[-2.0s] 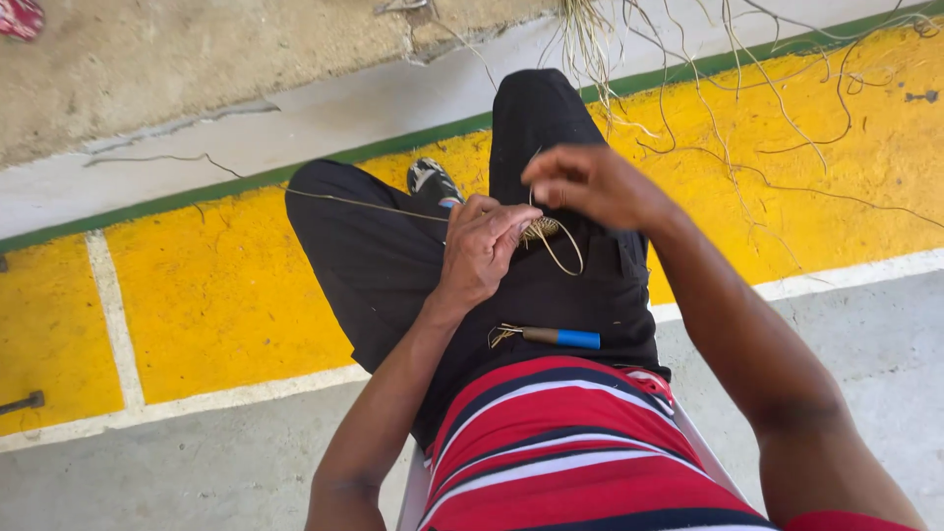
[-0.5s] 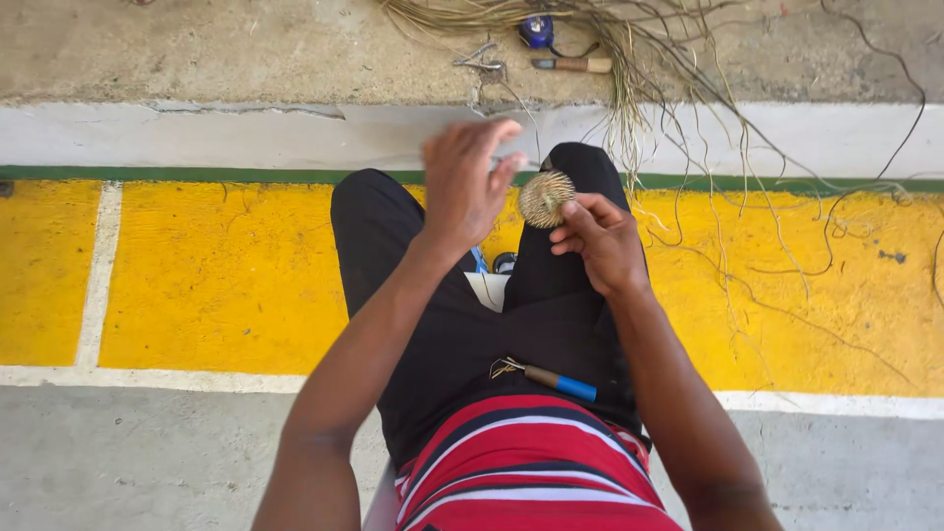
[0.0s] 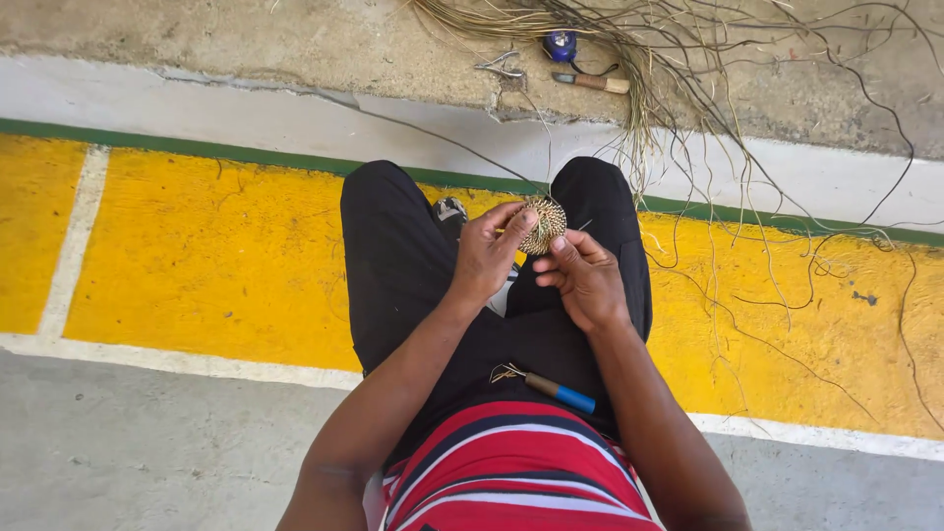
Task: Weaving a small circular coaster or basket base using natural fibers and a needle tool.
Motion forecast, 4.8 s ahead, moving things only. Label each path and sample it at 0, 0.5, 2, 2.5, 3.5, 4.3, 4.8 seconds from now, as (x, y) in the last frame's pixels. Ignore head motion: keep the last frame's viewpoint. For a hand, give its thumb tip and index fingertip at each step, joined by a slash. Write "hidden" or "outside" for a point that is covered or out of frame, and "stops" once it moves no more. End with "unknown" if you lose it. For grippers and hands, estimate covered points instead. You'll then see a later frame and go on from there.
small round woven fiber disc: (540, 226) (540, 242) (543, 246) (544, 252) (547, 271) stops
left hand: (529, 211)/(531, 204) (537, 229)/(539, 228) (533, 240)/(541, 233) (540, 246)/(547, 238) (529, 255)/(503, 239) (536, 261)/(537, 251) (548, 263)/(549, 254)
right hand: (565, 238)/(557, 233) (586, 187)/(572, 190) (572, 243)/(590, 234) (561, 248)/(570, 245) (562, 280)/(571, 276) (565, 278)/(575, 269) (571, 274)/(577, 264)

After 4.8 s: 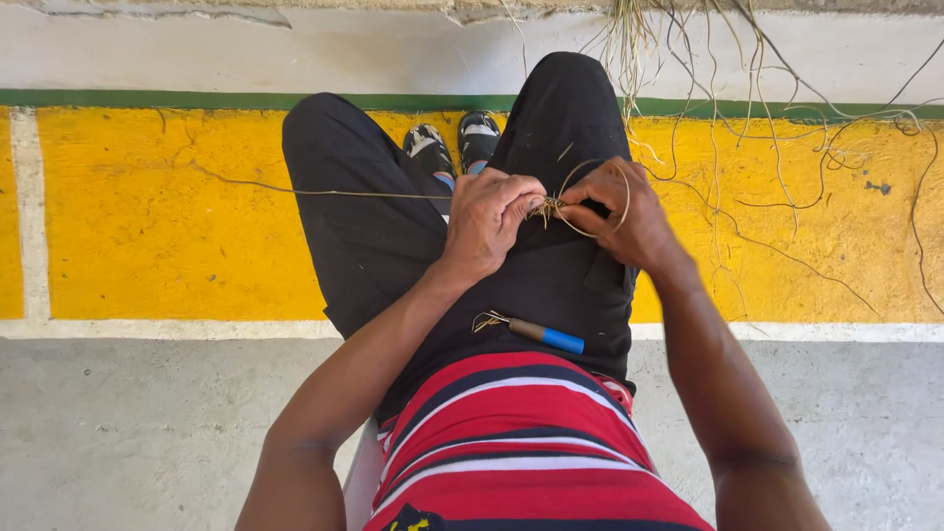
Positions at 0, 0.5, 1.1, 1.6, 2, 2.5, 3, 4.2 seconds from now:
left hand: (542, 203)/(543, 192) (538, 206)/(539, 199) (539, 198)/(547, 191) (539, 204)/(553, 189) (547, 211)/(566, 198) (542, 205)/(563, 195) (548, 205)/(568, 197) (540, 195)/(549, 181)
right hand: (570, 210)/(576, 198) (559, 204)/(554, 192) (572, 193)/(570, 180) (584, 191)/(573, 181) (569, 188)/(564, 178) (577, 118)/(570, 105) (585, 45)/(578, 50) (584, 213)/(593, 199)

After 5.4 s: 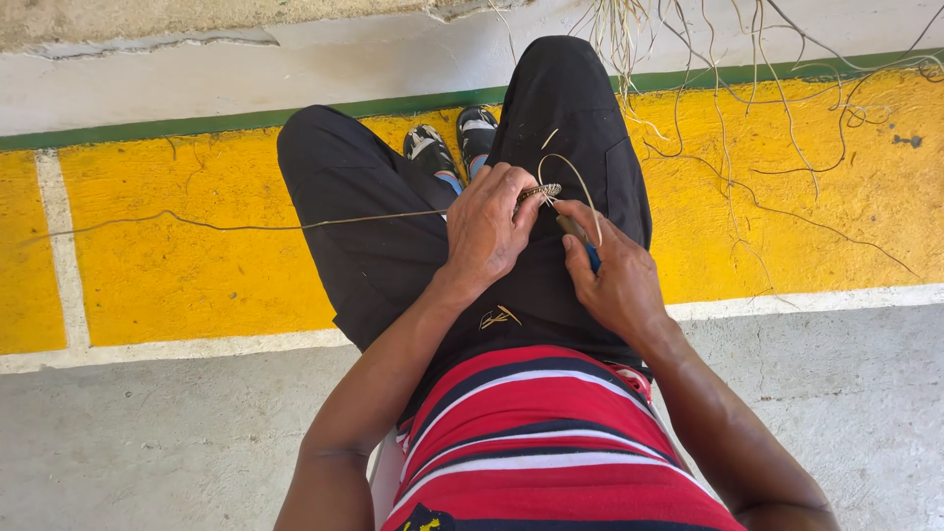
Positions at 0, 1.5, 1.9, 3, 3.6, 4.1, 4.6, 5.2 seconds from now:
awl with blue and brown handle: (578, 240) (572, 229) (571, 224) (575, 220) (581, 225) (581, 225) (585, 225) (590, 227)
left hand: (543, 197)/(530, 190) (536, 198)/(538, 178) (539, 199)/(545, 177) (546, 197)/(539, 179) (553, 206)/(551, 193) stops
right hand: (567, 243)/(563, 205) (554, 227)/(553, 197) (560, 229)/(548, 204) (568, 221)/(562, 193) (569, 231)/(565, 198) stops

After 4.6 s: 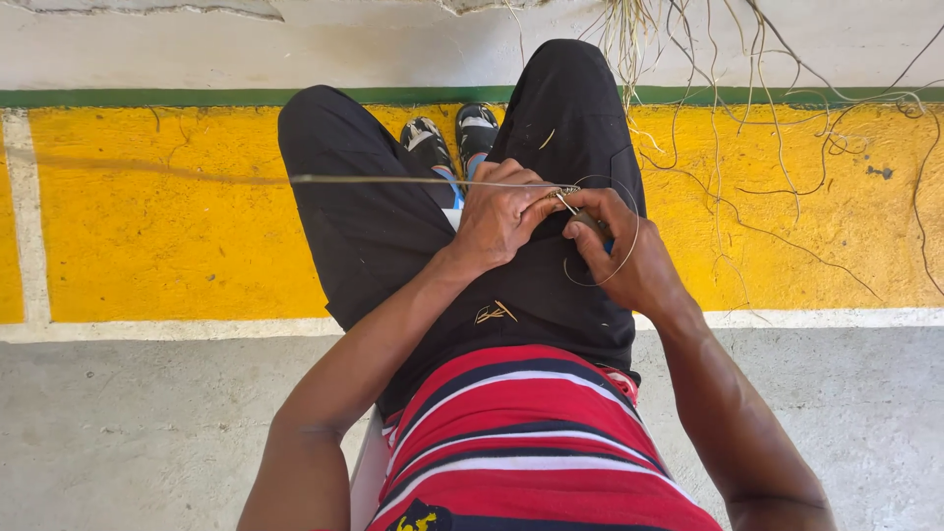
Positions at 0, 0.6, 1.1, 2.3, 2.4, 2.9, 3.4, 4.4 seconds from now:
awl with blue and brown handle: (588, 226) (594, 228) (591, 225) (591, 227) (589, 228) (587, 228) (541, 322) (541, 322)
left hand: (558, 208)/(560, 192) (561, 207)/(561, 189) (561, 211)/(564, 192) (563, 207)/(567, 187) (562, 208)/(568, 187) (558, 201)/(564, 183) (537, 178)/(522, 195) (536, 179)/(539, 172)
right hand: (575, 228)/(572, 201) (577, 230)/(573, 199) (576, 228)/(575, 196) (574, 234)/(571, 200) (575, 233)/(571, 199) (566, 236)/(564, 207) (578, 260)/(573, 240) (560, 194)/(564, 183)

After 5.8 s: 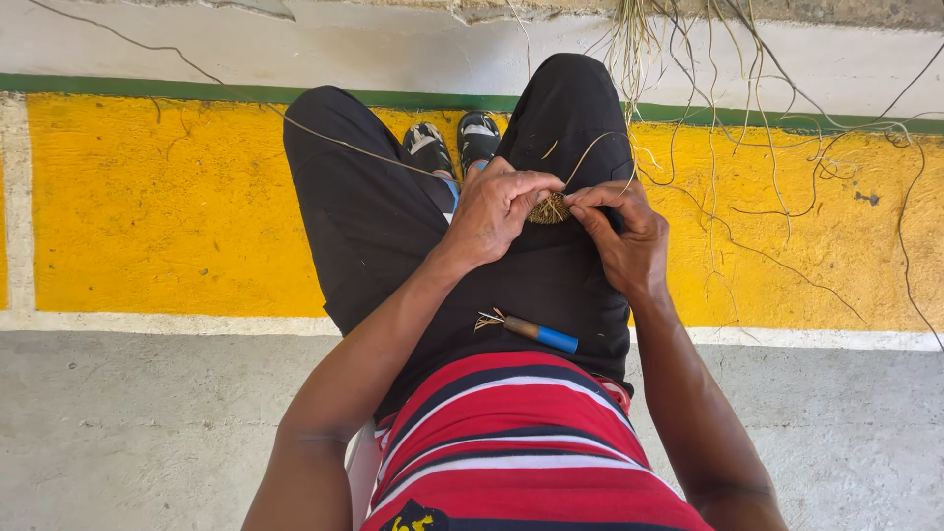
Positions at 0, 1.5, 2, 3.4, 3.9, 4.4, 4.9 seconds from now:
small round woven fiber disc: (547, 207) (548, 211) (555, 216) (563, 217) (564, 221) (566, 214) (564, 210)
left hand: (546, 194)/(560, 183) (541, 202)/(562, 185) (546, 213)/(546, 207) (560, 219)/(564, 205) (558, 208)/(558, 204) (563, 206)/(563, 204) (566, 202)/(567, 196)
right hand: (574, 210)/(581, 204) (561, 211)/(570, 207) (581, 212)/(583, 193) (580, 207)/(574, 200) (595, 169)/(591, 161) (588, 170)/(589, 172) (721, 42)/(715, 56)

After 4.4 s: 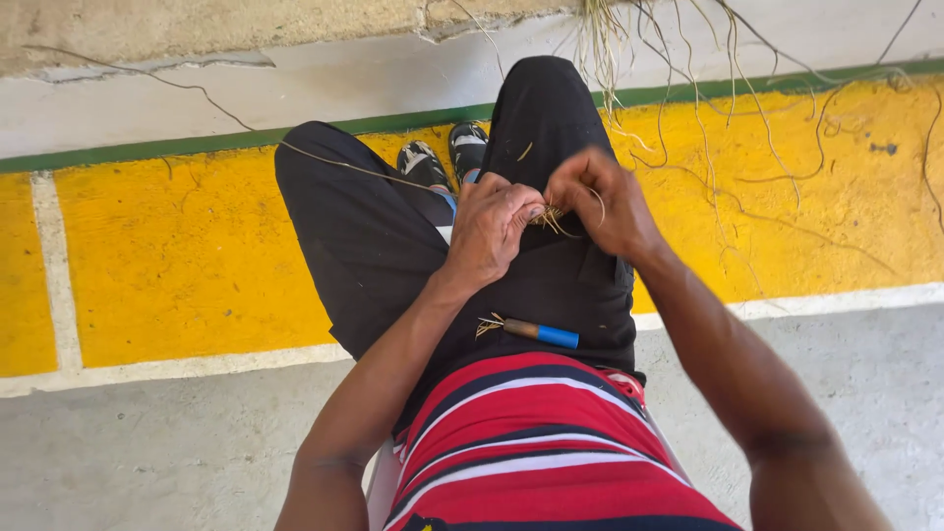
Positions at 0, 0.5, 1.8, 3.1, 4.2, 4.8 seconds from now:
left hand: (542, 206)/(541, 204) (544, 202)/(545, 196) (529, 195)/(547, 178) (530, 208)/(536, 204) (528, 201)/(539, 193) (530, 200)/(540, 190)
right hand: (564, 168)/(565, 170) (658, 29)/(655, 43) (563, 206)/(567, 201) (559, 183)/(551, 174) (566, 217)/(570, 199) (558, 202)/(558, 197)

